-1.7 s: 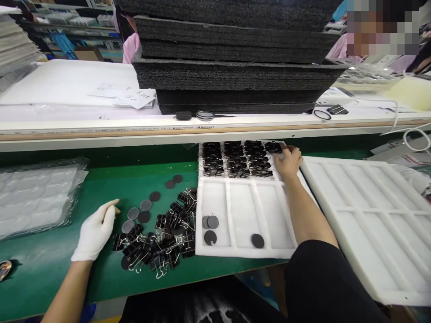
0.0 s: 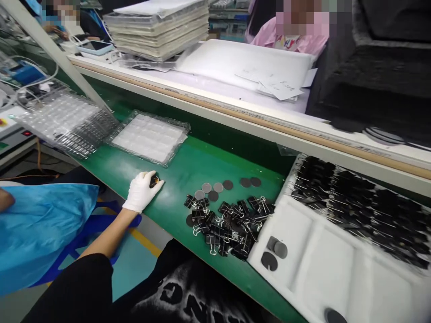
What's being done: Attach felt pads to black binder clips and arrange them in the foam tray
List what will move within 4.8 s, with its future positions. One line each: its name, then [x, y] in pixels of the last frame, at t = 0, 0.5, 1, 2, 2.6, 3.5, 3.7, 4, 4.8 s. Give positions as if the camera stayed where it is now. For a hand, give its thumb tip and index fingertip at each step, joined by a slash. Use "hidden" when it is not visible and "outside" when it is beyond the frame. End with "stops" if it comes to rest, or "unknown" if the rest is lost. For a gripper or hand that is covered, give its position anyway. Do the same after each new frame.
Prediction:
round metal watch case: [154, 179] [210, 166] [221, 165] [223, 168] [224, 169] [224, 169] [224, 171] stops
round dark felt pad: [281, 249] [281, 249] [287, 242] [225, 168] [225, 168] [225, 168] [224, 170] [222, 170] [220, 169]
black binder clip: hidden hidden hidden hidden hidden hidden [251, 196] [245, 200] [240, 172]
left hand: [162, 181]/[155, 172] [218, 173]/[211, 163] [228, 171]/[222, 162] [227, 177]/[231, 158] [227, 177]/[232, 161] [227, 171]/[232, 165] [226, 176]/[232, 165] [226, 177]/[230, 161] [226, 176]/[227, 164]

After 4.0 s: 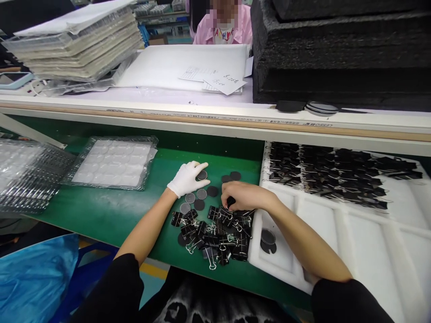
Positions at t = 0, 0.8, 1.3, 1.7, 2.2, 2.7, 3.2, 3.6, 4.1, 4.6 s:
black binder clip: [230, 201] [218, 173] [210, 174] [211, 175] [213, 174] [213, 174] [210, 173] [201, 163] [197, 169] [193, 174]
black binder clip: hidden hidden hidden hidden hidden hidden hidden [220, 202] [214, 173] [211, 172]
left hand: [207, 181]/[207, 165] [207, 181]/[205, 168] [204, 180]/[202, 167] [205, 182]/[200, 172] [209, 181]/[204, 172] [211, 180]/[206, 173] [210, 177]/[202, 172] [204, 180]/[202, 164] [202, 177]/[199, 163] [203, 180]/[197, 170]
right hand: [231, 209]/[226, 210] [213, 171]/[218, 175] [203, 153]/[209, 161] [200, 152]/[205, 152] [208, 151]/[208, 150] [209, 151]/[209, 151] [205, 149]/[207, 148] [224, 207]/[228, 208] [219, 168]/[221, 175] [205, 151]/[211, 154]

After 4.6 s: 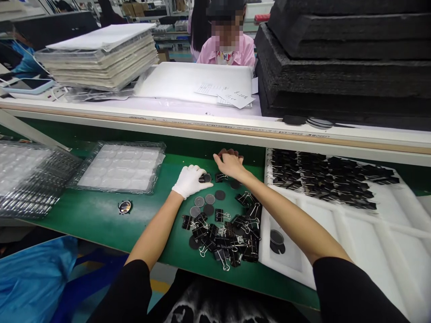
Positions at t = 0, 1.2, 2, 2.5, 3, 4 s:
round metal watch case: [205, 179] [213, 177] [211, 175] [210, 175] [210, 176] [257, 185]
black binder clip: [201, 179] [208, 177] [207, 175] [206, 175] [206, 176] [247, 185]
black binder clip: [220, 177] [218, 177] [216, 175] [215, 175] [215, 175] [266, 180]
left hand: [211, 184]/[204, 175] [217, 183]/[213, 170] [201, 167]/[198, 177] [199, 165]/[199, 175] [197, 163]/[201, 174] [201, 163]/[205, 170]
right hand: [214, 156]/[219, 160] [220, 154]/[219, 154] [219, 174]/[216, 175] [218, 177]/[216, 174] [218, 176]/[217, 175] [267, 184]/[257, 180]

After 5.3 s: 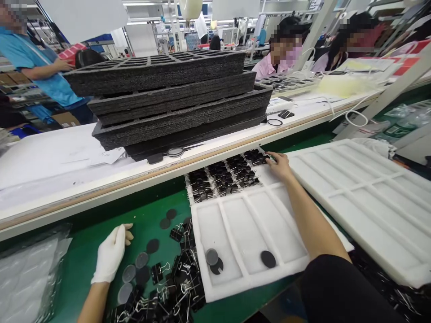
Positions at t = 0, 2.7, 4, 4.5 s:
round dark felt pad: [268, 259] [253, 220] [153, 225] [154, 226]
black binder clip: [157, 273] [157, 273] [159, 281] [148, 232]
left hand: [123, 227]/[131, 229] [140, 245]/[129, 222] [142, 241]/[129, 223] [139, 245]/[132, 233]
right hand: [266, 157]/[266, 152] [228, 244]/[222, 234] [155, 286]/[165, 280] [141, 233]/[151, 231]

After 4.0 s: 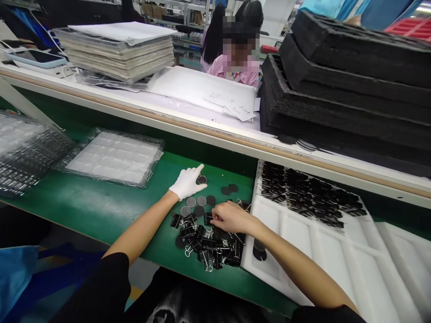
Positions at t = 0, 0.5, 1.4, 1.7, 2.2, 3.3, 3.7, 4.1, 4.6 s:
black binder clip: [209, 218] [210, 181] [212, 183] [211, 183] hidden [195, 178] stops
black binder clip: hidden hidden hidden hidden [233, 201] [211, 180] stops
left hand: [205, 185]/[203, 165] [203, 185]/[201, 174] [205, 186]/[203, 176] [206, 187]/[204, 176] [206, 191]/[209, 174] [144, 170]/[152, 184] [198, 184]/[196, 175] [200, 184]/[196, 176] [203, 186]/[201, 177]
right hand: [212, 219]/[220, 222] [210, 179]/[217, 184] [217, 160]/[217, 161] [217, 160]/[217, 162] [230, 195]/[235, 197] [212, 178]/[217, 182] [213, 157]/[211, 169] [213, 160]/[213, 162] [217, 160]/[216, 162]

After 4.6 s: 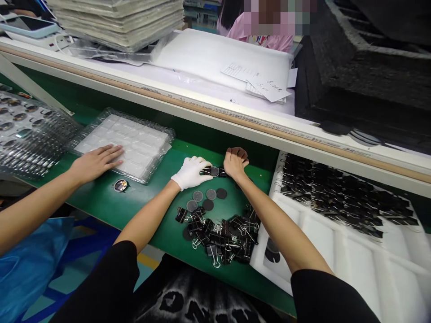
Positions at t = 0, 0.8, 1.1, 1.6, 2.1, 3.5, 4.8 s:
round metal watch case: [215, 172] [217, 172] [216, 168] [212, 170] [257, 181] [418, 226] hidden
round dark felt pad: [215, 171] [217, 171] [216, 167] [212, 169] [258, 180] hidden hidden
black binder clip: [207, 170] [210, 171] [211, 167] [207, 169] [251, 180] [406, 222] hidden
black binder clip: [222, 173] [222, 173] [222, 168] [218, 171] [265, 182] outside hidden
left hand: [213, 178]/[210, 168] [214, 177]/[214, 167] [209, 160]/[207, 165] [205, 156]/[202, 171] [204, 156]/[207, 156] [199, 165]/[202, 165] [132, 186]/[106, 176]
right hand: [230, 149]/[228, 152] [229, 150]/[228, 152] [223, 153]/[219, 158] [216, 172]/[214, 169] [271, 185]/[263, 176] [408, 226]/outside unknown

